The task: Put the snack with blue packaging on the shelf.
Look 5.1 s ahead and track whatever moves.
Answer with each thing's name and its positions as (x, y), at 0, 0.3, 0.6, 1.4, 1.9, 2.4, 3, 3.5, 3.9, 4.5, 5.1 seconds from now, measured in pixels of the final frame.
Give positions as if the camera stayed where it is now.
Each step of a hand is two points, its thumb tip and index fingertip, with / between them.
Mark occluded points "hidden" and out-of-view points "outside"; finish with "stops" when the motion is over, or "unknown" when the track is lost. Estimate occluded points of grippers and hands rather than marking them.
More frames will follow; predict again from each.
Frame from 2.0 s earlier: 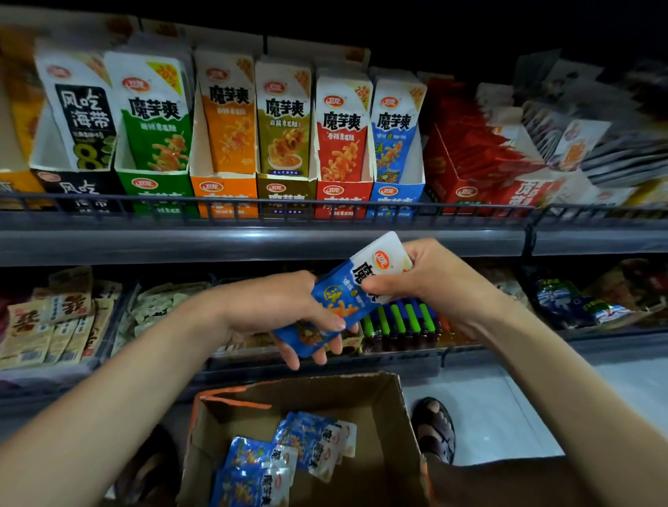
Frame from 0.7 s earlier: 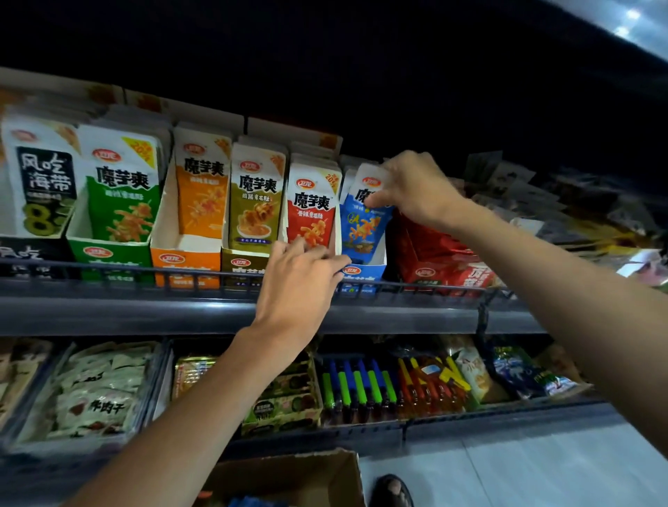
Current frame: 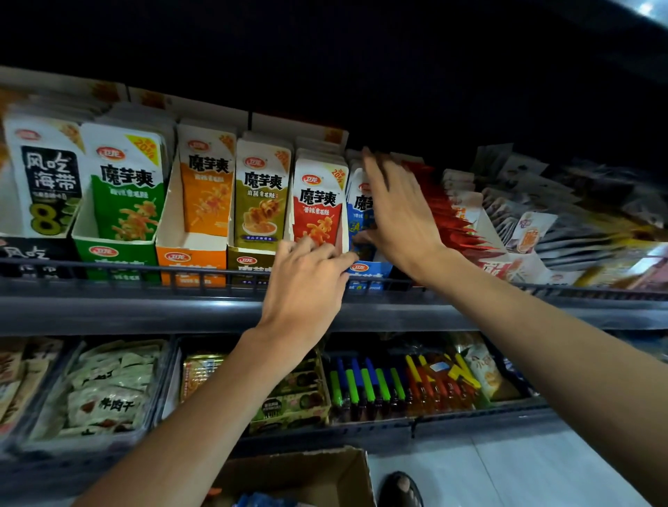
bunch of blue snack packets: outside outside outside outside outside outside outside (285, 441) (295, 424) (317, 402) (320, 386)
left hand: (348, 263)/(353, 245) (351, 265)/(355, 243) (338, 269)/(346, 245) outside/(151, 465) outside outside/(122, 464) (235, 496)/(238, 459) (299, 417)/(325, 443) (308, 431)/(320, 437) (325, 405)/(327, 404) (327, 396)/(328, 390)
right hand: (358, 237)/(371, 155) (357, 234)/(366, 156) (367, 222)/(382, 165) outside outside outside (282, 469)/(276, 460) (335, 354)/(326, 335) (335, 343)/(325, 318) (332, 326)/(335, 302) (325, 331)/(337, 315)

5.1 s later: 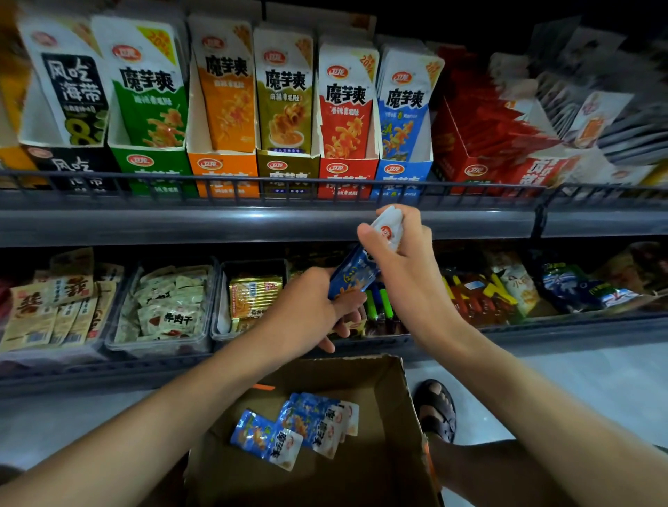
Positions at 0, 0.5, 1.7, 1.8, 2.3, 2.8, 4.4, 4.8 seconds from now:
bunch of blue snack packets: (362, 261) (353, 285) (425, 86) (412, 103) (400, 108) (393, 109) hidden hidden
left hand: (366, 291)/(366, 287) (348, 313)/(345, 315) (385, 166)/(382, 154) (387, 164)/(385, 149) (387, 169)/(384, 147) (384, 174)/(384, 149) unknown
right hand: (361, 227)/(373, 215) (375, 289)/(366, 275) (431, 90)/(451, 67) (418, 104)/(435, 79) (415, 114)/(408, 52) (399, 149)/(403, 55) (322, 443)/(314, 409) (317, 434)/(323, 407)

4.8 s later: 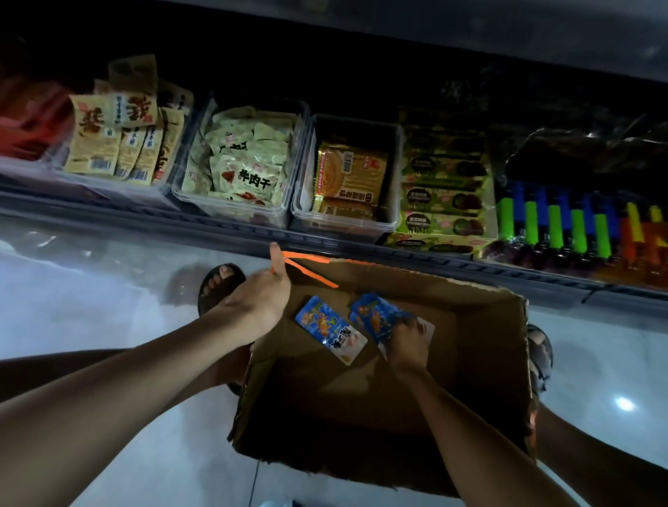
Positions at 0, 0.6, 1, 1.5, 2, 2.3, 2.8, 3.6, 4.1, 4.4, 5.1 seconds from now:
bunch of blue snack packets: (384, 321) (327, 331) (327, 335) (394, 324) (551, 217) (580, 132) (581, 222) (614, 185) (657, 151) (667, 151) outside
left hand: (268, 293)/(272, 240) (267, 298)/(274, 239) (274, 302)/(277, 240) (333, 259)/(324, 230) (625, 175)/(574, 206) (589, 98)/(578, 118) outside outside/(667, 229) outside/(661, 218) outside unknown
right hand: (384, 342)/(395, 318) (349, 337)/(356, 316) (336, 343)/(341, 331) (413, 330)/(408, 304) (633, 237)/(626, 215) outside outside outside outside outside unknown

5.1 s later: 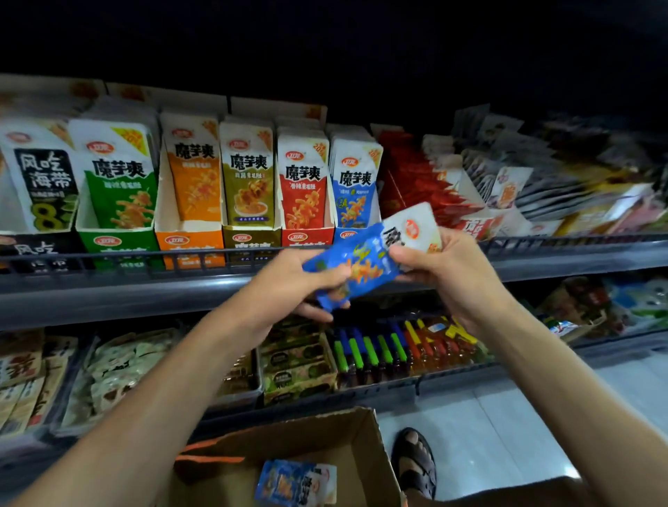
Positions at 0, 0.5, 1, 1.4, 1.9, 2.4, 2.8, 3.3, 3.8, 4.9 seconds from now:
bunch of blue snack packets: (373, 255) (394, 178) (356, 193) (355, 191) (352, 192) (357, 184) stops
bunch of blue snack packets: (297, 484) (297, 484) (297, 484) (297, 484) (297, 484) (297, 484) (297, 484) (265, 468) (254, 477) (332, 359)
left hand: (344, 265)/(349, 265) (342, 229)/(339, 220) (331, 231)/(341, 220) (337, 230)/(339, 217) (341, 236)/(342, 214) (313, 301)/(319, 287) (237, 462)/(233, 443) (184, 499)/(167, 459) (186, 493)/(171, 454) (295, 343)/(303, 336)
right hand: (396, 244)/(393, 234) (408, 170)/(415, 169) (356, 186)/(354, 154) (361, 189)/(356, 136) (355, 219)/(355, 136) (369, 288)/(354, 270) (321, 494)/(318, 484) (297, 503)/(307, 462) outside/(306, 484) (365, 336)/(364, 306)

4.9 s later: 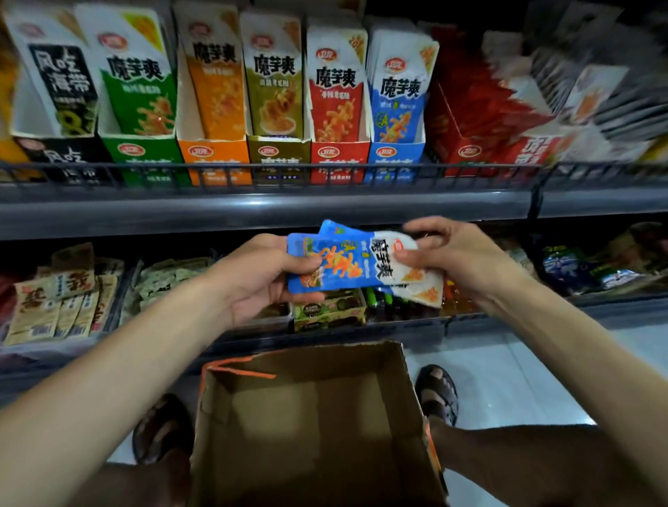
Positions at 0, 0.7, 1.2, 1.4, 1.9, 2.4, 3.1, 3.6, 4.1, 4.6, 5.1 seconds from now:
bunch of blue snack packets: (363, 263) (366, 239) (374, 263) (375, 249) (383, 234) (381, 230) (385, 235) (373, 247) (475, 99) (439, 85) (409, 89)
left hand: (323, 264)/(332, 258) (330, 252)/(336, 257) (358, 314)/(392, 305) (372, 286)/(392, 288) (378, 278)/(379, 282) (377, 263)/(379, 255) (390, 257)/(389, 268) (367, 285)/(367, 288) (362, 128)/(369, 127) (379, 150)/(373, 136) (381, 142)/(378, 130)
right hand: (398, 260)/(398, 232) (395, 240)/(393, 222) (389, 235)/(384, 225) (393, 219)/(387, 200) (379, 193)/(391, 172) (382, 196)/(399, 195) (377, 199)/(399, 194) (394, 252)/(389, 236) (493, 103)/(494, 95) (450, 84)/(450, 81) (412, 80)/(420, 48)

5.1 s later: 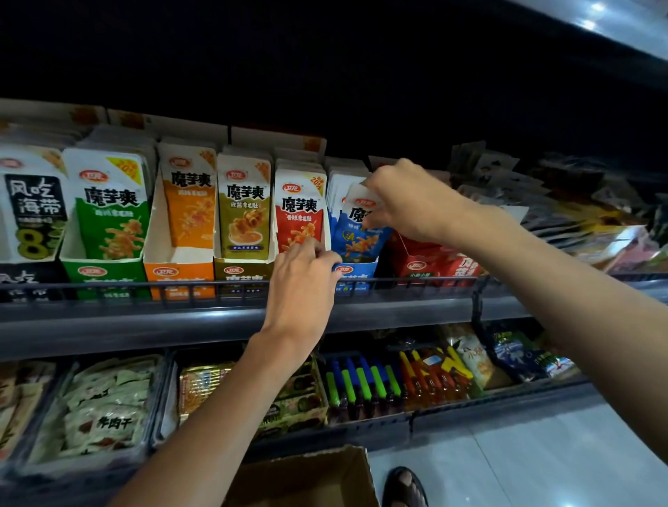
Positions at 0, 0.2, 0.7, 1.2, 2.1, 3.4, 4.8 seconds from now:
left hand: (339, 264)/(337, 251) (335, 266)/(334, 252) (335, 267)/(334, 248) (335, 277)/(336, 251) (338, 263)/(337, 242) (230, 268)/(223, 251) (171, 261)/(168, 255)
right hand: (363, 217)/(369, 193) (352, 223)/(344, 192) (346, 244)/(348, 180) (375, 248)/(380, 210) (361, 268)/(364, 253) (258, 265)/(260, 240) (198, 268)/(205, 253)

